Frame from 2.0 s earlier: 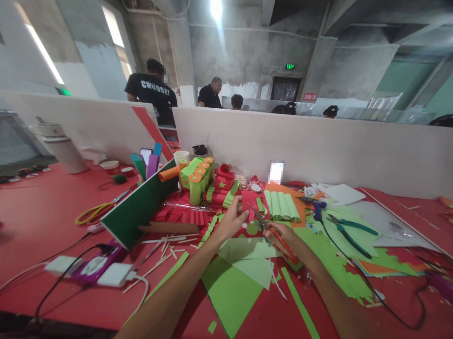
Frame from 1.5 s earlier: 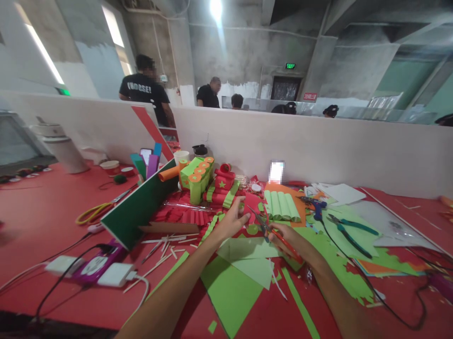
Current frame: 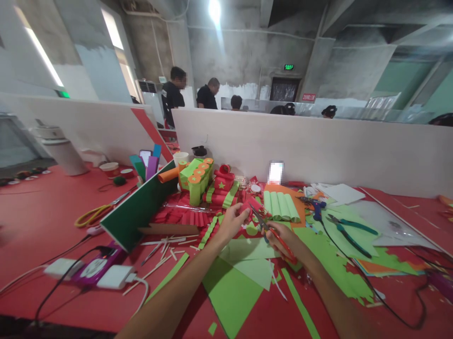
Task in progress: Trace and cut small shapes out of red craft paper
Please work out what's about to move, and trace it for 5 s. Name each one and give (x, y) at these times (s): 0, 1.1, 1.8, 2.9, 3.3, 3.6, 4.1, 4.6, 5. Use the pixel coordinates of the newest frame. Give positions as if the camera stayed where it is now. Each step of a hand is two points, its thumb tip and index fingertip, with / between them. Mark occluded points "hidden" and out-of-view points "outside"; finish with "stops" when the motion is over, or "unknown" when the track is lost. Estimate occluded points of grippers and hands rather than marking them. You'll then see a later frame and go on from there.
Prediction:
left hand: (252, 209)/(248, 216) (252, 210)/(248, 216) (252, 211)/(249, 216) (251, 208)/(244, 206) stops

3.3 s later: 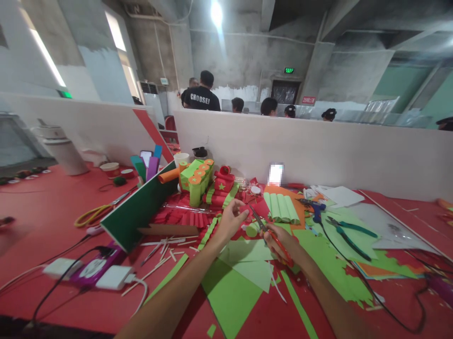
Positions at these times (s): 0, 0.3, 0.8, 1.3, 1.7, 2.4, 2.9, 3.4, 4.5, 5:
left hand: (251, 210)/(245, 208) (251, 211)/(245, 208) (252, 210)/(244, 208) (252, 213)/(244, 209) (251, 212)/(243, 209) (249, 210)/(243, 209) (249, 210)/(243, 209) (247, 209)/(243, 209) (252, 209)/(245, 206) (257, 213)/(252, 218)
right hand: (259, 233)/(260, 234) (259, 233)/(261, 235) (261, 232)/(262, 234) (259, 236)/(263, 237) (259, 235)/(261, 234) (257, 234)/(258, 235) (257, 234)/(258, 235) (257, 235)/(260, 239) (261, 229)/(261, 227) (258, 232)/(258, 225)

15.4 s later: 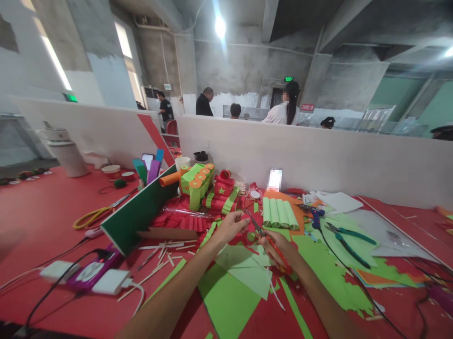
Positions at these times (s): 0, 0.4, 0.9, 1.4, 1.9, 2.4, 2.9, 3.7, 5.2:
red-handled scissors: (267, 238) (268, 238) (274, 237) (317, 232) (319, 249) stops
red paper sheet with circular holes: hidden hidden hidden (252, 219) (252, 219) (246, 220) (242, 223) (256, 243) (252, 259)
left hand: (253, 220)/(246, 226) (255, 222)/(247, 227) (252, 223)/(245, 228) (244, 220)/(243, 216) (243, 221)/(242, 221) (243, 212)/(241, 214) (236, 207)/(231, 209) (246, 224)/(246, 226) (236, 240)/(236, 236)
right hand: (257, 237)/(258, 242) (260, 238)/(262, 245) (263, 234)/(265, 238) (308, 227)/(313, 224) (311, 244)/(313, 237) (287, 257)/(284, 243) (286, 259)/(285, 246) (295, 254)/(286, 249) (277, 243)/(279, 242)

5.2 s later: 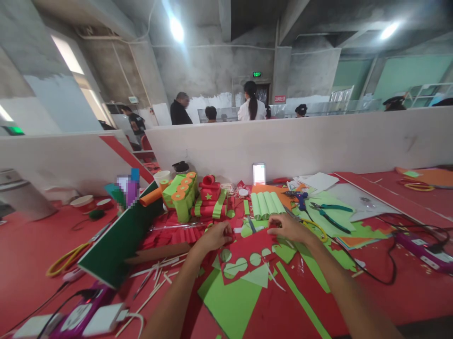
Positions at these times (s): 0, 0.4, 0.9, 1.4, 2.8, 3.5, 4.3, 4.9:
small white ring template: hidden (246, 217) (243, 218) (244, 219) (248, 218) (243, 223) (235, 245) (245, 234)
left hand: (231, 240)/(231, 236) (244, 219)/(240, 220) (243, 220)/(242, 218) (242, 223)/(247, 216) (244, 229)/(250, 218) (241, 225)/(242, 225) (235, 245)/(237, 242) (235, 253)/(234, 250)
right hand: (268, 233)/(270, 232) (253, 218)/(251, 220) (247, 223)/(243, 220) (246, 225)/(244, 218) (247, 224)/(250, 219) (245, 226)/(247, 221) (254, 225)/(250, 224) (248, 228)/(244, 228)

